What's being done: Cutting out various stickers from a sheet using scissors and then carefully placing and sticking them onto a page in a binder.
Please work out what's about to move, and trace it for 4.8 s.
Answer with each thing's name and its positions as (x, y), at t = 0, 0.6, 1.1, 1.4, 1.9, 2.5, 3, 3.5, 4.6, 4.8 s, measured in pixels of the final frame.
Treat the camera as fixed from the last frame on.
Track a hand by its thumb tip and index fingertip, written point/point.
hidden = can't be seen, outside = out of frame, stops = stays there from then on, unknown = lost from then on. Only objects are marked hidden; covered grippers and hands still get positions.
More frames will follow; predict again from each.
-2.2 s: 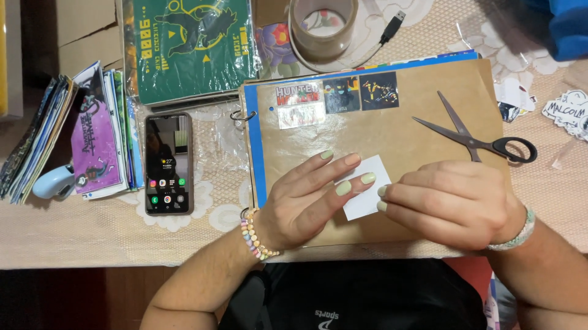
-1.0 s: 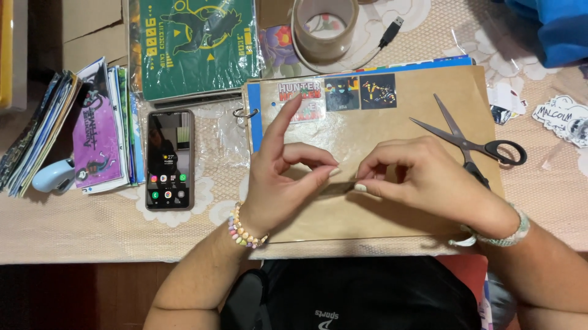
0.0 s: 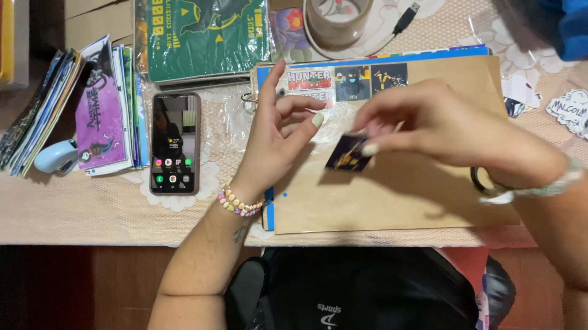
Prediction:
black square sticker with yellow figure: (350, 153) (445, 58) (431, 90) (424, 89) (419, 88) (416, 88) (425, 79) (420, 78) stops
black-handled scissors: (480, 177) (485, 141) (488, 146) (475, 147) stops
Mortal Kombat logo sticker: hidden hidden hidden hidden hidden hidden hidden hidden (524, 89) (422, 138)
red round character sticker with yellow lettering: hidden hidden hidden hidden hidden hidden hidden hidden (535, 84) (434, 132)
overlapping white and black-figure stickers: (519, 93) (519, 93) (519, 93) (519, 93) (519, 93) (519, 93) (519, 93) (519, 93) (565, 72) (462, 114)
left hand: (317, 122)/(281, 63) (377, 184)/(396, 68) (374, 153)/(387, 56) (386, 159)/(399, 67) (384, 149)/(409, 80) (383, 149)/(413, 82) (356, 116)/(422, 72) (373, 144)/(438, 88) (341, 179)/(383, 113) (385, 148)/(398, 102)
right hand: (378, 143)/(373, 132) (469, 64)/(470, 64) (455, 88)/(462, 76) (444, 81)/(459, 69) (440, 86)/(455, 67) (438, 85)/(436, 74) (440, 81)/(447, 61) (448, 125)/(441, 116) (537, 92)/outside (451, 133)/(474, 82)

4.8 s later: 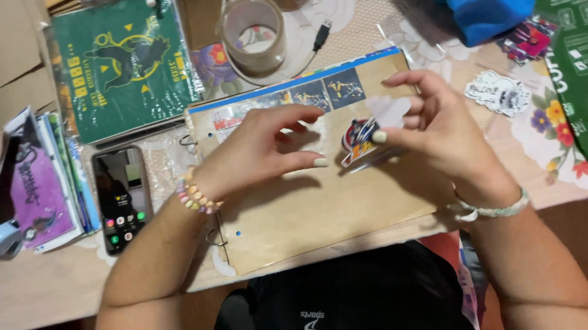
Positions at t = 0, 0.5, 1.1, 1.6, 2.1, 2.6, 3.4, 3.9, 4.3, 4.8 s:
Mortal Kombat logo sticker: (356, 144) (296, 174) (307, 192) (298, 192) (281, 160) (295, 182) (286, 191) (279, 228) (249, 169) (240, 163)
red round character sticker with yellow lettering: (361, 139) (304, 165) (313, 179) (310, 184) (314, 195) stops
overlapping white and black-figure stickers: (385, 116) (341, 156) (340, 168) (334, 165) (332, 170) (333, 175) stops
left hand: (320, 163)/(323, 117) (296, 165)/(291, 154) (299, 195)/(305, 162) (296, 195)/(306, 154) (276, 161)/(276, 139) (282, 221)/(284, 208) (279, 209)/(286, 201) (266, 244)/(269, 237) (242, 210)/(189, 130) (237, 212)/(199, 141)
right hand: (379, 135)/(389, 84) (337, 179)/(331, 129) (318, 175)/(330, 135) (320, 182)/(322, 144) (316, 192)/(323, 146) (299, 239)/(311, 196) (339, 191)/(294, 185) (299, 249)/(293, 226) (257, 160)/(259, 142) (250, 152)/(250, 136)

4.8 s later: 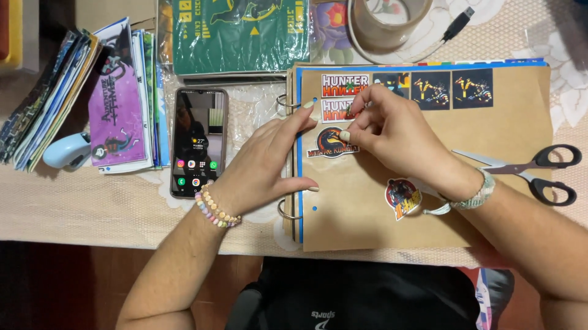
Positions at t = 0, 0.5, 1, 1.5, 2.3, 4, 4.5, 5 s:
left hand: (320, 193)/(309, 109) (319, 190)/(304, 115) (320, 189)/(306, 117) (319, 190)/(310, 117) (327, 184)/(343, 144) (330, 7)/outside outside outside
right hand: (347, 134)/(356, 117) (349, 132)/(357, 112) (346, 133)/(359, 112) (352, 132)/(359, 113) (401, 95)/(411, 81) outside (385, 35)/(379, 21) (382, 38)/(379, 19)

